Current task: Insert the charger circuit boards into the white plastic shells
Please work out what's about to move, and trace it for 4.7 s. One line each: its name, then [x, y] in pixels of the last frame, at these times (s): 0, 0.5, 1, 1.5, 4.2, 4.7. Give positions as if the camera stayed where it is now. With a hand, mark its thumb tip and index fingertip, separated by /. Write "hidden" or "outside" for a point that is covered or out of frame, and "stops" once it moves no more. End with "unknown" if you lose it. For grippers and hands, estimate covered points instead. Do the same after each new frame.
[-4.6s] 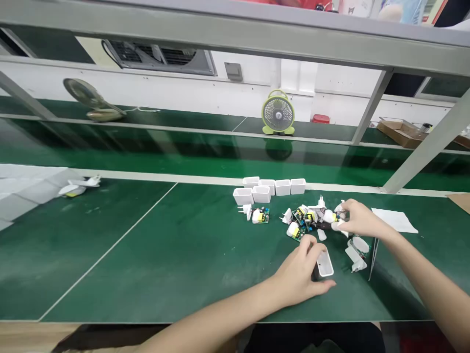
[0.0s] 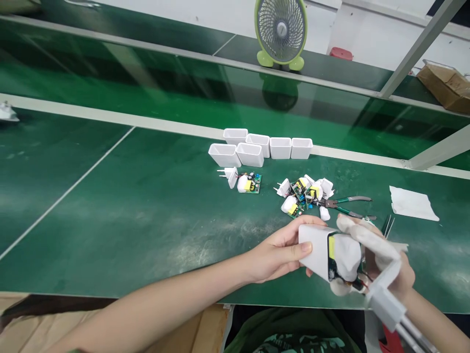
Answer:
white plastic charger shell: [317, 251] [323, 282] [326, 280] [330, 279] hidden [340, 285]
charger circuit board with plug: [344, 258] [339, 301] [325, 269] [325, 271] hidden [334, 282]
left hand: [313, 248]/[325, 231] [324, 261]/[337, 255] [332, 305]/[333, 242] [341, 311]/[339, 261] [289, 274]/[303, 233] [328, 301]/[331, 265]
right hand: [342, 278]/[349, 235] [349, 299]/[340, 276] [337, 291]/[327, 280] [338, 290]/[329, 292] unknown

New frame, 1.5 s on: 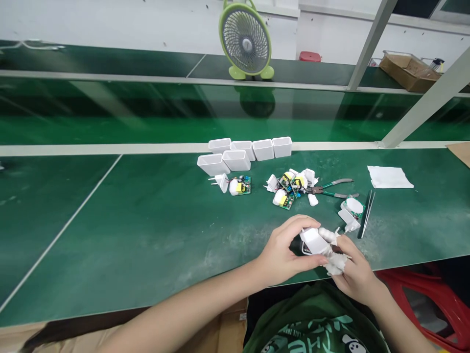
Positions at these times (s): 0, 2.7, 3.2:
left hand: [329, 267]/[322, 230] [277, 242]/[284, 209] [318, 263]/[314, 232]

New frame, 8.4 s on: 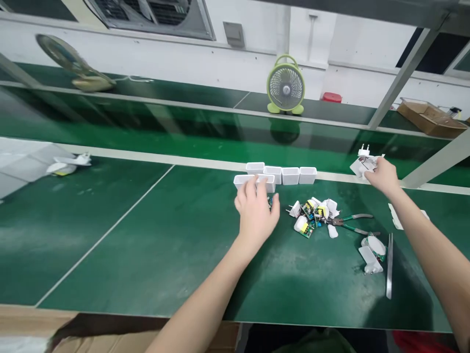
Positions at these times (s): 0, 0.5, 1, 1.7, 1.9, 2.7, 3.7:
white plastic charger shell: [345, 194] [349, 166] stops
charger circuit board with plug: [343, 185] [347, 159] stops
white plastic charger shell: [264, 183] [264, 183] [336, 280] [333, 271] [333, 271] [330, 264] [340, 302]
charger circuit board with plug: [321, 211] [321, 211] [321, 211] [336, 211] [336, 212] [375, 307] [372, 319]
left hand: [274, 197]/[268, 182] [261, 190]/[264, 189] [328, 289]/[338, 287] [329, 287]/[336, 254] [335, 292]/[333, 249] [331, 277]/[322, 262] [344, 323]/[353, 282]

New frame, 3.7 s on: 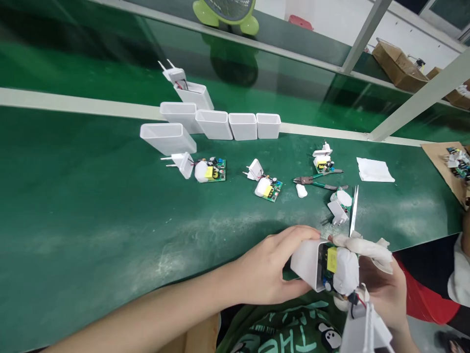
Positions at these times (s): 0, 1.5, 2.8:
white plastic charger shell: [308, 264] [311, 270] [311, 249]
charger circuit board with plug: [339, 270] hidden [315, 247]
left hand: [312, 281]/[323, 243] [312, 304]/[330, 246] [307, 260]/[317, 259]

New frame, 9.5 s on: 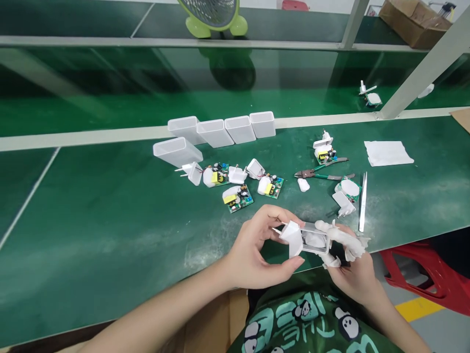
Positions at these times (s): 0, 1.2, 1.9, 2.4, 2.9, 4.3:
white plastic charger shell: [314, 241] [271, 103] stops
white plastic charger shell: [177, 152] [176, 150] [293, 215] [300, 218] [305, 221] [294, 233]
left hand: [299, 259]/[289, 228] [188, 153]/[183, 148] [284, 221]/[289, 225] unknown
right hand: [327, 250]/[322, 233] [313, 102]/[316, 86] [345, 143]/[333, 142] unknown

